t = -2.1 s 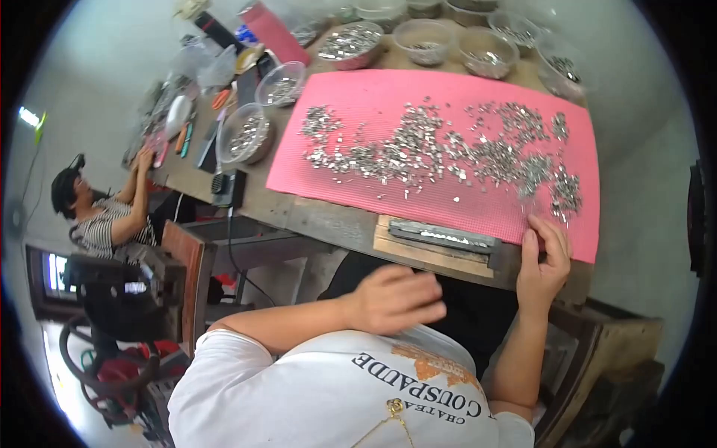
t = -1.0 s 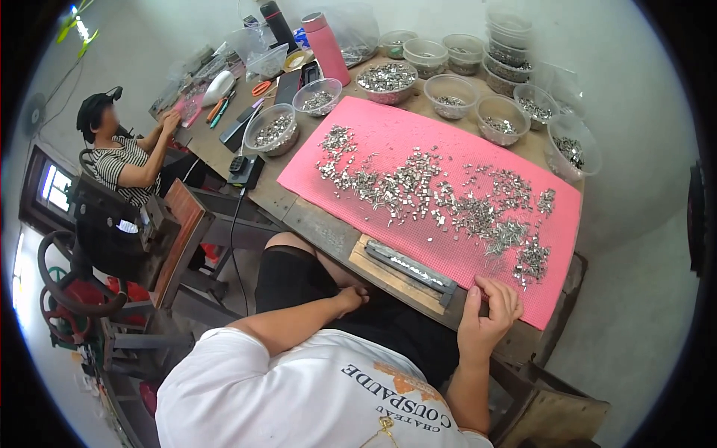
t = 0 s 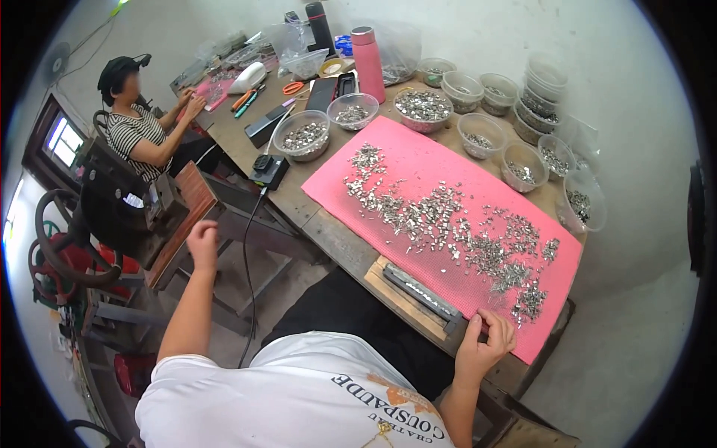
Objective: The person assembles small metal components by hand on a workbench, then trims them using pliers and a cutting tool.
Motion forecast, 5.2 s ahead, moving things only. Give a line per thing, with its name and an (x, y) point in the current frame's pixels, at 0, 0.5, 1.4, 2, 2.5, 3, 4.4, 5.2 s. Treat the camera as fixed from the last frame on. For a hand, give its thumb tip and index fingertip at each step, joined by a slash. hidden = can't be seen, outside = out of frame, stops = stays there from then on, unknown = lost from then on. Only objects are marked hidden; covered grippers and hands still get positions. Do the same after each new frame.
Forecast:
left hand: (215, 233)/(219, 231) (320, 279)/(319, 276) (374, 311)/(372, 305) (373, 303)/(376, 293) (378, 294)/(384, 281) (403, 307)/(408, 295) (380, 341)/(382, 340) (380, 343)/(383, 341)
right hand: (476, 320)/(480, 313) (472, 317)/(475, 313) (468, 318)/(472, 312) (452, 343)/(458, 338) (498, 364)/(527, 356) (518, 366)/(556, 354) (456, 339)/(471, 334) (462, 323)/(471, 320)

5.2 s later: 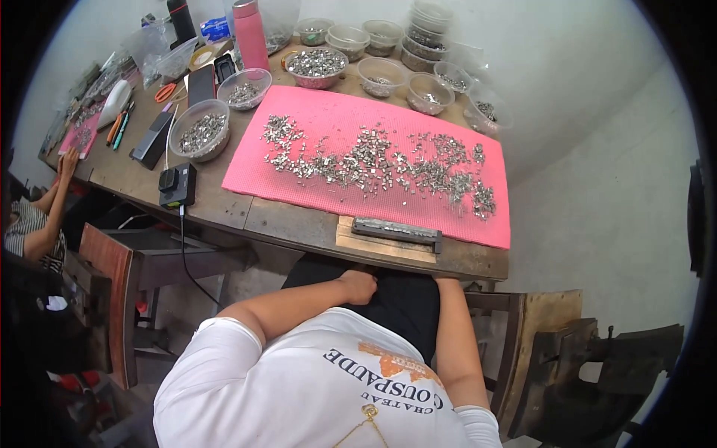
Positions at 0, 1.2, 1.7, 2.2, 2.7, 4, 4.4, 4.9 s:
left hand: (364, 297)/(364, 295) (353, 243)/(360, 229) (332, 190)/(337, 183) (348, 184)/(347, 179) (341, 174)/(340, 170) (293, 143)/(295, 140) (288, 141)/(289, 138) (307, 152)/(308, 150)
right hand: (425, 243)/(430, 237) (421, 237)/(425, 237) (409, 250)/(414, 250) (407, 246)/(410, 242) (415, 237)/(420, 231) (386, 283)/(386, 281) (407, 297)/(393, 300) (433, 303)/(417, 303)

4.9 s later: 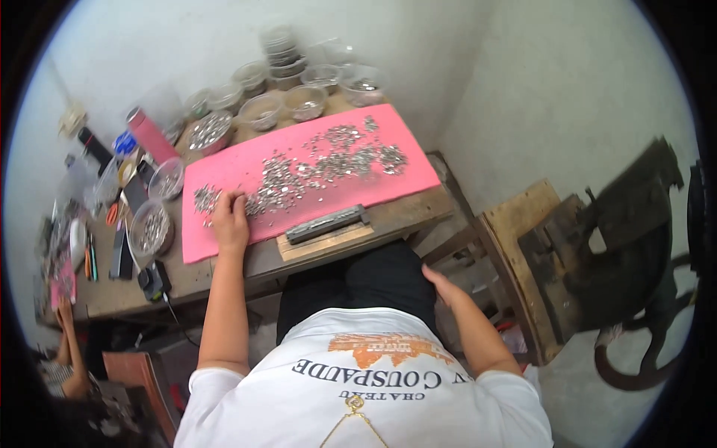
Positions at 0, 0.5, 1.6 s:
left hand: (239, 198)/(239, 195) (268, 195)/(264, 193) (264, 204)/(264, 202)
right hand: (421, 267)/(409, 276) (430, 270)/(430, 268) (414, 277)/(411, 288)

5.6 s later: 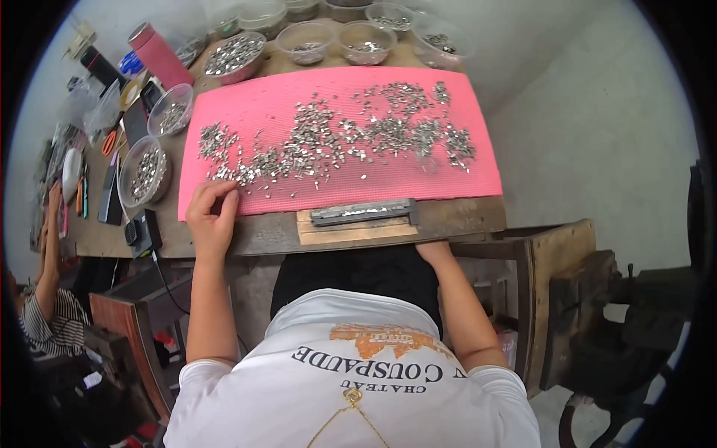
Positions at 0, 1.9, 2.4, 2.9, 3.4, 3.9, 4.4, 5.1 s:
right hand: (411, 226)/(415, 212) (373, 249)/(383, 227) (377, 249)/(387, 226) (379, 260)/(384, 235) (407, 296)/(383, 267) (462, 210)/(456, 192) (440, 180)/(439, 172) (448, 177)/(448, 172)

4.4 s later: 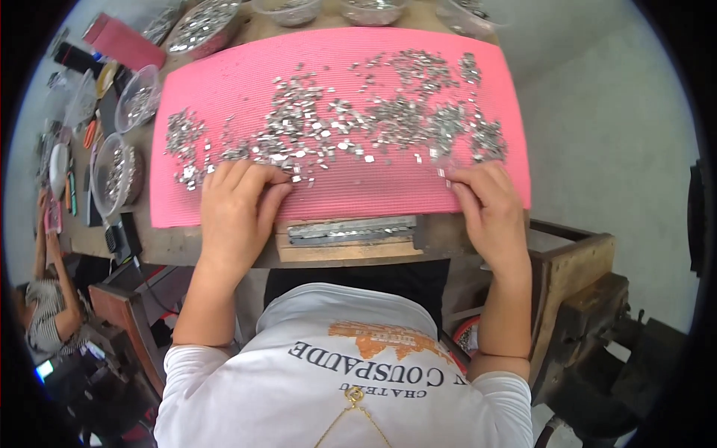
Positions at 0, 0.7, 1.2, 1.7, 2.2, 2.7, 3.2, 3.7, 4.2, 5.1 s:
small flat silver metal piece: hidden hidden hidden (265, 202) (269, 200) (263, 185) (254, 190) (252, 183) (327, 187) (353, 211)
left hand: (283, 189)/(277, 183) (308, 201)/(299, 192) (264, 195)/(264, 179) (251, 206)/(250, 193) (258, 203)/(260, 191) (256, 193)/(254, 180) (241, 202)/(240, 187) (245, 192)/(246, 184) (310, 188)/(305, 180) (315, 200)/(318, 192)
right hand: (457, 189)/(457, 178) (467, 185)/(468, 178) (471, 193)/(470, 179) (470, 194)/(473, 183) (462, 194)/(462, 184) (452, 187)/(452, 180) (471, 190)/(472, 182) (469, 205)/(471, 197) (424, 230)/(424, 223) (409, 229)/(411, 223)

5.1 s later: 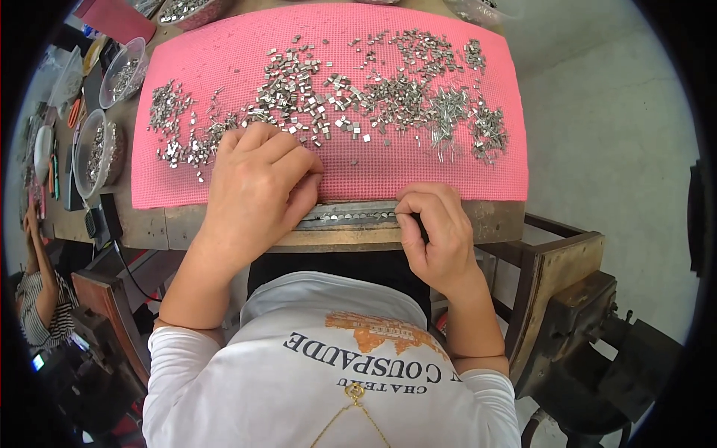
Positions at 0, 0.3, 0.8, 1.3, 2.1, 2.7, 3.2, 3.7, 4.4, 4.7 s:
small flat silver metal piece: (346, 195) (356, 204) (369, 210) (366, 209) hidden hidden hidden hidden hidden hidden
thin metal pin: hidden hidden hidden hidden (434, 151) (441, 149) (386, 211) (383, 210) hidden hidden
small flat silver metal piece: hidden hidden hidden hidden hidden hidden hidden (366, 199) (373, 207) (376, 210)
left hand: (306, 183)/(309, 175) (338, 205)/(343, 198) (352, 214)/(359, 208) (351, 218)/(358, 208) (400, 153)/(416, 151) (402, 156)/(405, 149) (377, 156)/(379, 146) (355, 198)/(358, 190) (358, 211)/(364, 203) (356, 213)/(365, 207)
right hand: (403, 215)/(406, 209) (399, 216)/(401, 207) (398, 226)/(406, 196) (415, 220)/(434, 188) (452, 170)/(450, 162) (452, 163)/(452, 160) (391, 218)/(395, 211) (391, 217)/(395, 209) (408, 225)/(410, 186) (410, 224)/(413, 192)

